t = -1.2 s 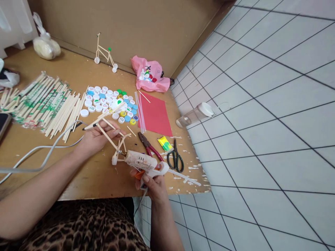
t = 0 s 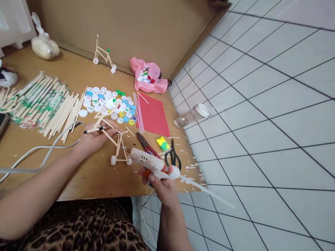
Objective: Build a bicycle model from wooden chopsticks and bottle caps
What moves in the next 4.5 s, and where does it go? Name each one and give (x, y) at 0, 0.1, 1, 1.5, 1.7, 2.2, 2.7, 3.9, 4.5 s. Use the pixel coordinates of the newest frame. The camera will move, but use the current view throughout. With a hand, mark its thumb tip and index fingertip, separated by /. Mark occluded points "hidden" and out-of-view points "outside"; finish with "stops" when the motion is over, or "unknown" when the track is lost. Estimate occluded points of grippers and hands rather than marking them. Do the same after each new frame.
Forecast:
white hot glue gun: (152, 164) (151, 164) (150, 163) (150, 162) (150, 163) (154, 161) (144, 168) (142, 164) (142, 164)
chopstick bicycle frame with handlebar and front wheel: (107, 129) (108, 129) (108, 129) (108, 129) (108, 129) (111, 127) (107, 121) stops
left hand: (120, 129)/(116, 130) (120, 130)/(116, 130) (119, 130)/(115, 129) (119, 130)/(115, 129) (117, 130)/(114, 128) (120, 127)/(116, 129) (115, 121)/(110, 123) (115, 122)/(112, 124) (114, 123)/(112, 125)
right hand: (149, 175)/(141, 166) (149, 175)/(140, 163) (148, 173)/(142, 165) (148, 174)/(144, 171) (149, 173)/(144, 169) (152, 171)/(144, 166) (133, 171)/(131, 164) (137, 165)/(135, 161) (136, 165)/(135, 160)

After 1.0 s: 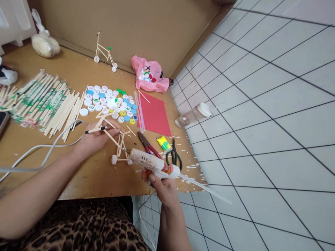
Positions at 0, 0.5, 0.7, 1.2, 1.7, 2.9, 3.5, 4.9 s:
white hot glue gun: (152, 163) (152, 163) (152, 163) (156, 161) (146, 168) (144, 164) (143, 164) (147, 162)
chopstick bicycle frame with handlebar and front wheel: (109, 128) (109, 128) (109, 128) (112, 126) (109, 121) stops
left hand: (120, 129)/(116, 128) (121, 130)/(116, 128) (119, 130)/(115, 128) (121, 127)/(118, 129) (116, 120)/(111, 122) (116, 122)/(113, 123) (115, 122)/(113, 124) (121, 123)/(114, 126)
right hand: (150, 174)/(143, 164) (150, 174)/(145, 171) (150, 173)/(145, 168) (153, 171)/(145, 165) (134, 171)/(132, 164) (138, 164)/(136, 161) (137, 165)/(136, 159) (141, 165)/(141, 154)

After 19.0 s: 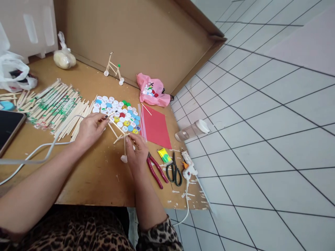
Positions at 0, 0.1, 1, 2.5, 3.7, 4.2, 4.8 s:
right hand: (126, 137)/(124, 134) (126, 138)/(125, 134) (128, 138)/(128, 134) (130, 137)/(127, 137) (126, 139)/(126, 138) (125, 138)/(125, 136) (130, 145)/(126, 143)

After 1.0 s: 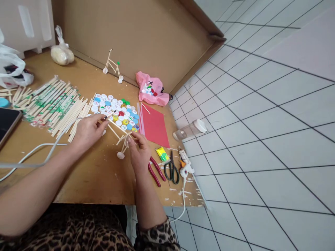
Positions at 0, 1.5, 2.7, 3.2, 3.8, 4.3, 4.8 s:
left hand: (106, 121)/(107, 120) (106, 120)/(106, 126) (106, 120)/(107, 125) (106, 121)/(106, 125) (104, 124)/(104, 120) (99, 130)/(104, 122) (99, 128)/(102, 122)
right hand: (127, 137)/(128, 132) (129, 136)/(126, 135) (126, 138)/(125, 136) (124, 137)/(124, 135) (129, 144)/(125, 142) (128, 144)/(124, 142) (123, 141)/(124, 138)

